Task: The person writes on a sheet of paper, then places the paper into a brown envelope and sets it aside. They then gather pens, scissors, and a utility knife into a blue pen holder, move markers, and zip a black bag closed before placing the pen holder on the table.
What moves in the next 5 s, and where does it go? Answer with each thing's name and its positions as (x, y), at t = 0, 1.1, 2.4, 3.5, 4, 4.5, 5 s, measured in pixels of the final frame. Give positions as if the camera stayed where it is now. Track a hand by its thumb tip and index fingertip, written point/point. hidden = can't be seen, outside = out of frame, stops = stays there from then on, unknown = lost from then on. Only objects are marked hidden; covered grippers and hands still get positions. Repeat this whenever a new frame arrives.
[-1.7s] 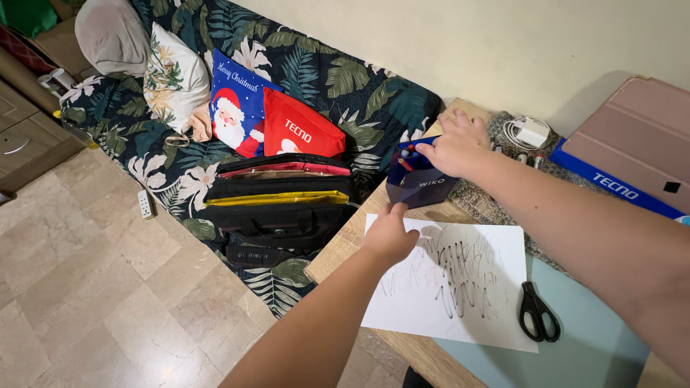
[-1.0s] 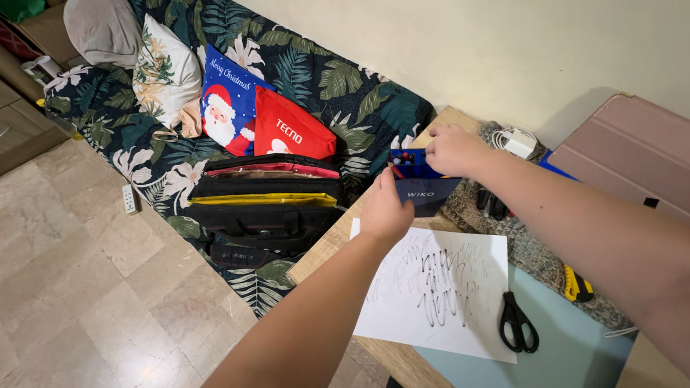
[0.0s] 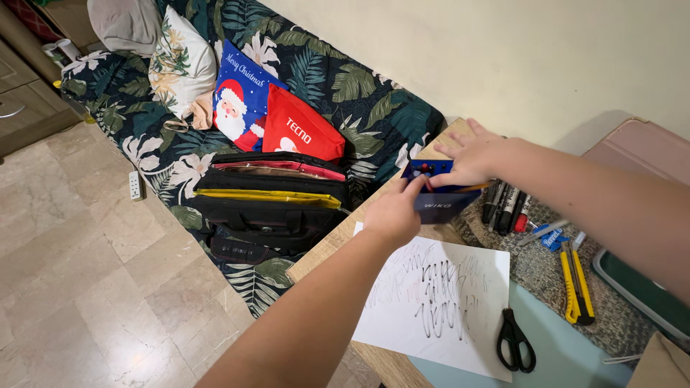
blue WIKO pen holder: (440, 196) (436, 181) (443, 175) (435, 184) (429, 184) (416, 184) (416, 184)
small yellow-handled screwdriver: hidden (459, 171) (464, 164) (451, 157) (440, 155) stops
left hand: (412, 214)/(422, 177) (414, 199)/(417, 186) (417, 197)/(423, 162) (423, 192)/(429, 160) (406, 193)/(411, 154) (390, 277)/(391, 231) (380, 330)/(383, 278)
right hand: (432, 187)/(440, 163) (463, 179)/(455, 166) (483, 163)/(479, 160) (457, 154)/(457, 146) (520, 191)/(517, 190) (517, 296)/(524, 288) (492, 360)/(527, 346)

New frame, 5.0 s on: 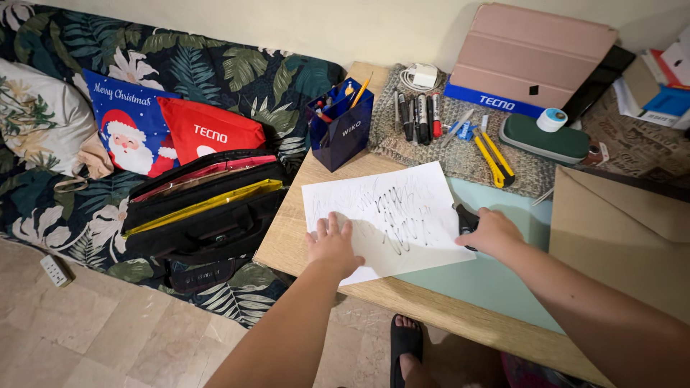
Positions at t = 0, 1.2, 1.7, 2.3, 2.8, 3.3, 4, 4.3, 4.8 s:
black scissors: (467, 221) (400, 48) (360, 68) (404, 28) (381, 48) (347, 81) (356, 86) stops
orange pencil: (361, 91) (361, 91) (361, 91) (361, 91) (337, 81) (316, 72) (313, 93) stops
left hand: (362, 263)/(347, 220) (335, 134)/(317, 122) (343, 98)/(335, 87) (352, 101)/(343, 93) (351, 86)/(346, 86) (328, 90)/(322, 93) (325, 119)/(313, 118) (324, 127)/(308, 119) (356, 189)/(341, 173)
right hand: (459, 244)/(479, 221) (414, 31)/(420, 33) (368, 67)/(363, 63) (415, 5)/(413, 4) (388, 36)/(387, 36) (352, 76)/(342, 72) (381, 87)/(376, 81) (409, 141)/(408, 136) (476, 191)/(479, 176)

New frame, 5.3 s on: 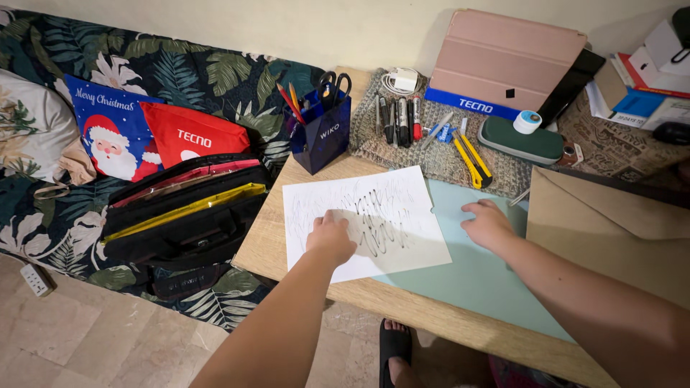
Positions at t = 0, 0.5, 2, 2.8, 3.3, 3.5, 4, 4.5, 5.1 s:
yellow utility knife: (471, 158) (474, 159) (362, 59) (312, 70) (311, 49) (310, 62) (315, 102) (314, 112) (314, 112)
left hand: (351, 245)/(344, 224) (348, 251)/(347, 223) (357, 270)/(349, 235) (363, 271)/(348, 232) (364, 272)/(349, 231) (364, 272)/(346, 229) (365, 271)/(344, 232) (362, 273)/(339, 239) (342, 270)/(344, 230)
right hand: (465, 224)/(464, 209) (482, 191)/(486, 179) (391, 43)/(385, 31) (323, 61)/(304, 55) (325, 29)/(311, 19) (318, 38)/(301, 28) (329, 103)/(318, 90) (345, 130)/(334, 93) (383, 214)/(376, 181)

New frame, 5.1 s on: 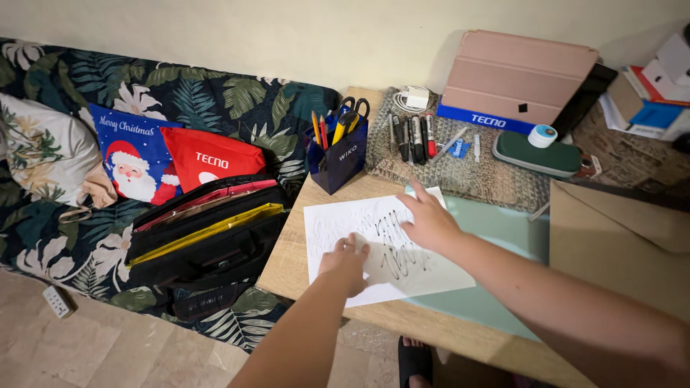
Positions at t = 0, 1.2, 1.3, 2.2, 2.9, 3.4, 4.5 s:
scribbled white paper sheet: (386, 245) (391, 249) (390, 251) (415, 264) (405, 270) (405, 270) (396, 195)
large brown envelope: (623, 253) (623, 253) (623, 253) (623, 253) (688, 294) (685, 300) (588, 259)
left hand: (365, 284)/(365, 245) (335, 287)/(327, 263) (339, 280)/(333, 258) (357, 250)/(334, 225) (345, 252)/(336, 230) (355, 259)/(334, 231) (320, 205)/(325, 195)
right hand: (404, 228)/(396, 195) (432, 278)/(440, 269) (435, 272)/(441, 265) (474, 252)/(484, 249) (599, 329)/(581, 338) (629, 343)/(633, 362) (506, 280)/(504, 279)

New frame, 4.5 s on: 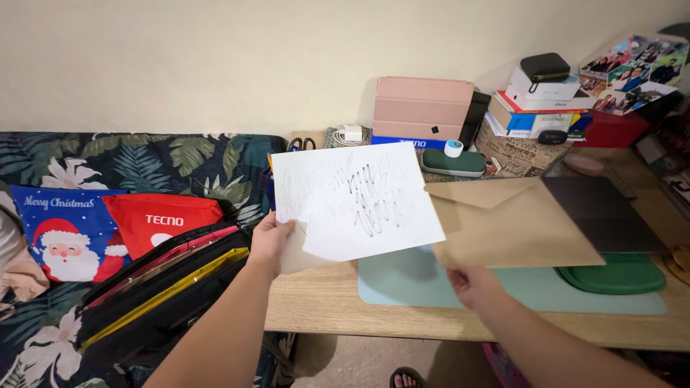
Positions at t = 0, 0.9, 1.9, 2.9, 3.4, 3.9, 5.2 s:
scribbled white paper sheet: (356, 203) (382, 210) (453, 276) (423, 133) (412, 129) (401, 146) (400, 169)
large brown envelope: (509, 224) (418, 271) (423, 210) (436, 228) (442, 231) (442, 229) (445, 195)
left hand: (293, 223)/(296, 213) (318, 224)/(321, 216) (375, 258)/(375, 256) (404, 234)/(394, 208) (405, 238)/(393, 195) (401, 239)/(388, 206) (383, 195)/(387, 186)
right hand: (459, 261)/(458, 261) (487, 209)/(491, 204) (464, 230)/(456, 226) (466, 133)/(461, 128) (454, 125)/(452, 120) (440, 137)/(439, 134) (421, 154)/(410, 154)

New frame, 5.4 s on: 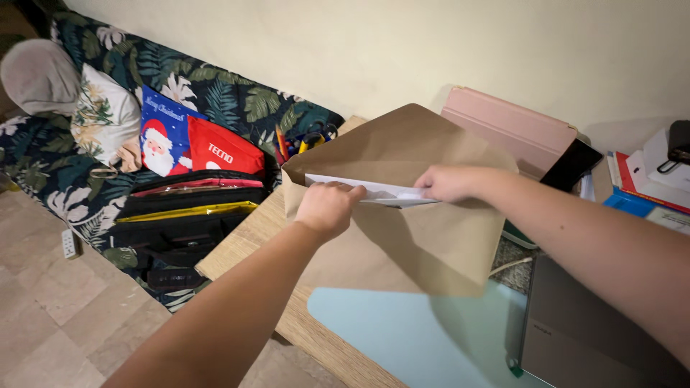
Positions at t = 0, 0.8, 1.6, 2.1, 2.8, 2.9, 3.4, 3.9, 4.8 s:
scribbled white paper sheet: (377, 191) (391, 205) (386, 197) hidden hidden hidden hidden hidden hidden
large brown envelope: (397, 216) (389, 226) (378, 222) (365, 238) (365, 245) (363, 243) (554, 298) outside hidden
left hand: (344, 204)/(358, 197) (329, 213)/(340, 202) (314, 202)/(313, 187) (310, 181)/(299, 145) (300, 190)/(303, 192) (302, 181)/(310, 182) (401, 196)/(405, 164) (655, 254)/(668, 264) outside
right hand: (422, 197)/(415, 197) (411, 163)/(419, 136) (443, 173)/(439, 167) (448, 210)/(422, 188) (399, 231)/(394, 202) (402, 222)/(397, 202) (633, 287)/(649, 267) outside unknown

